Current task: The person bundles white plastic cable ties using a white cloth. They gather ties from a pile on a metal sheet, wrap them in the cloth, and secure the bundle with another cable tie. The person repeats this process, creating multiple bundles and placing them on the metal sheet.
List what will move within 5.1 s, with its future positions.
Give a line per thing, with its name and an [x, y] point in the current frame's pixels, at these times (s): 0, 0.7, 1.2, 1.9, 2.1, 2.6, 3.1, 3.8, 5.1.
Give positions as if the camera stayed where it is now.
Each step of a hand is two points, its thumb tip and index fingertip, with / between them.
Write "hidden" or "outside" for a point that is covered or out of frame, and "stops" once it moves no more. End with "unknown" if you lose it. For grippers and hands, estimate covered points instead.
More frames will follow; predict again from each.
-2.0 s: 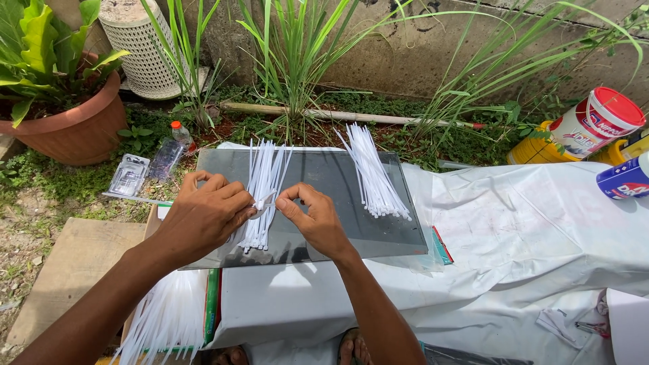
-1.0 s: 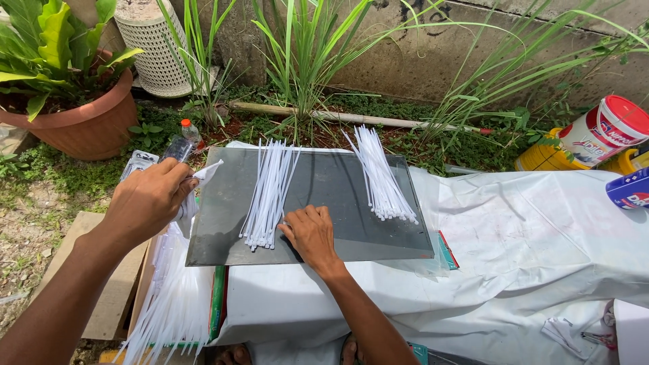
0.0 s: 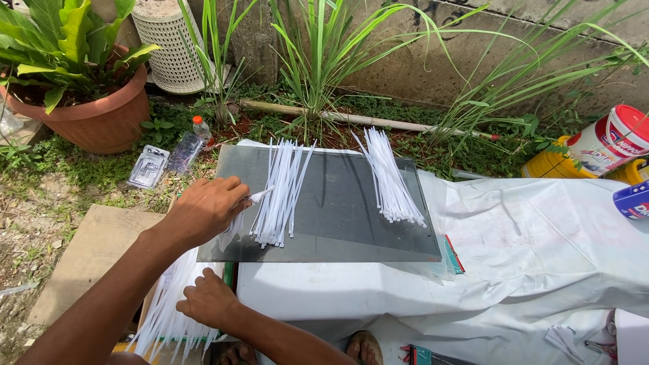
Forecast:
white cloth with dark stripes: [243, 208] [222, 189] [243, 241] [235, 175] [246, 201] [277, 208] [278, 226] [274, 228] [262, 223]
white cable tie: hidden hidden [285, 171] [203, 131] [274, 135] [269, 149] [262, 165] [216, 174] hidden
left hand: [248, 205]/[240, 203] [225, 177]/[218, 176] [270, 216]/[280, 212] [225, 142]/[238, 148] [255, 179]/[262, 179] [284, 201]/[278, 187] [292, 218]/[299, 189] [286, 200]/[284, 197] [262, 186]/[255, 194]
right hand: [199, 313]/[192, 308] [197, 259]/[187, 259] [297, 154]/[284, 162] [303, 191]/[301, 190] [317, 177]/[313, 176] [301, 182]/[301, 183] [292, 189]/[289, 184] [291, 198]/[285, 201] [282, 196]/[284, 203]

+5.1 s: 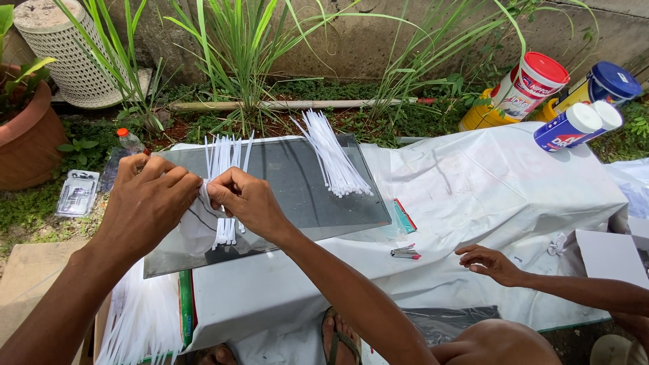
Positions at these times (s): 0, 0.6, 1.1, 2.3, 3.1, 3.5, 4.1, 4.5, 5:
white cloth with dark stripes: [198, 221] [212, 228] [134, 199] [158, 195] [144, 208] [161, 219] [135, 253] [136, 265] [148, 289]
white cable tie: hidden hidden [216, 160] [200, 167] [244, 179] [243, 178] [243, 178] [243, 178] hidden
left hand: [189, 183]/[183, 193] [210, 199]/[201, 205] [123, 176]/[110, 176] [133, 159]/[131, 175] [134, 190]/[121, 189] [158, 200]/[158, 196] [138, 226]/[136, 228] [136, 254]/[138, 255] [158, 280]/[155, 273]
right hand: [209, 188]/[214, 196] [223, 197]/[223, 195] [310, 151]/[308, 156] [291, 156]/[284, 161] [242, 224]/[251, 219] [244, 211]/[249, 210] [225, 226]/[234, 201] [236, 206]/[245, 188] [226, 214]/[232, 193]

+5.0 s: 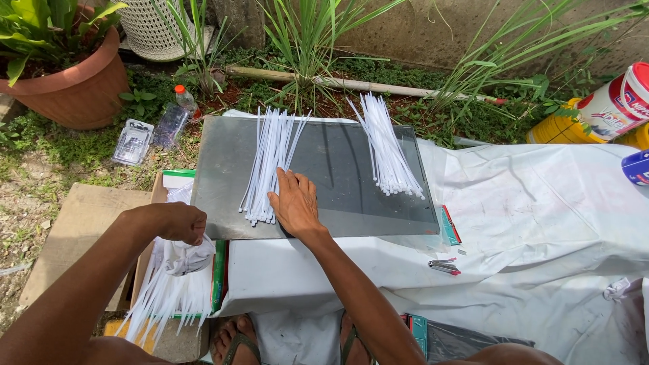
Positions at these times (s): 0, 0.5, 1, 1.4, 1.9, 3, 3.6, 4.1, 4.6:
white cloth with dark stripes: [190, 255] [182, 259] [173, 263] stops
bunch of white cable ties: [270, 166] [268, 167] [267, 169] [272, 171] [273, 170] [264, 169] [244, 164] [243, 172] [237, 165]
white cable tie: hidden hidden hidden hidden hidden hidden [272, 167] [258, 179] [271, 127]
left hand: [197, 245]/[195, 237] [270, 166]/[255, 171] [269, 165]/[254, 174] [272, 175]/[258, 172] [263, 171]/[258, 173] [276, 176]/[266, 168] [251, 161]/[256, 163] [255, 175]/[256, 176] [250, 169]/[253, 168]
right hand: [271, 193]/[279, 171] [273, 194]/[273, 174] [278, 194]/[277, 173] [284, 186]/[300, 162] [288, 189]/[297, 168] [288, 176]/[284, 156] [269, 206]/[284, 204] [275, 215]/[286, 213] [289, 193]/[294, 199]

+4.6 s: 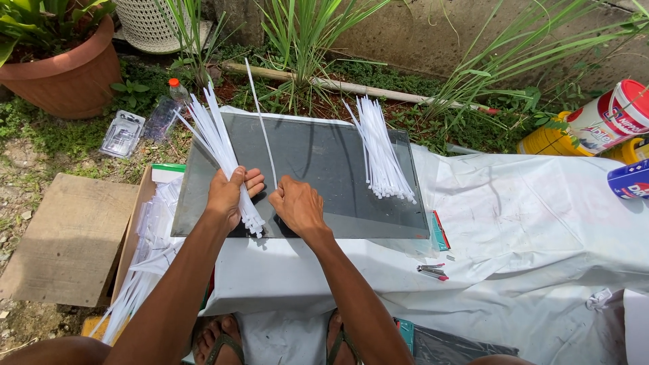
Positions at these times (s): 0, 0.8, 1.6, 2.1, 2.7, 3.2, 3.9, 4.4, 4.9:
bunch of white cable ties: [227, 164] [249, 163] [251, 156] [235, 157] [238, 152] [238, 152] [256, 151] [237, 149] [254, 151]
white cable tie: [264, 127] [301, 142] [287, 146] [293, 146] [297, 146] [300, 144] [300, 131] [348, 136] [291, 134]
left hand: [241, 168]/[244, 168] [261, 168]/[264, 168] [262, 167]/[264, 170] [250, 166]/[253, 166] [252, 164]/[256, 165] [250, 162]/[256, 164] [264, 168]/[273, 169] [251, 163]/[259, 160] [266, 166]/[272, 168]
right hand: [280, 194]/[285, 200] [292, 151]/[290, 150] [268, 158]/[270, 162] [289, 152]/[282, 160] [283, 152]/[280, 161] [292, 155]/[288, 149] [282, 148]/[282, 157] [339, 139]/[328, 141] [267, 152]/[265, 157]

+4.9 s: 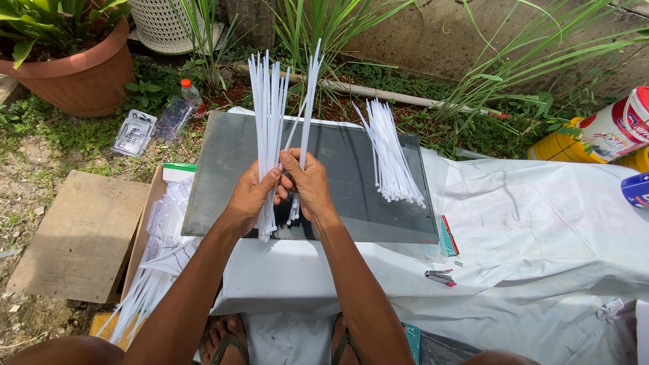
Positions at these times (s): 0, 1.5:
bunch of white cable ties: [268, 150] [250, 148]
white cable tie: [305, 134] [346, 124]
left hand: [278, 165]/[284, 167] [263, 164]/[269, 167]
right hand: [281, 151]/[279, 156] [327, 140]/[315, 151]

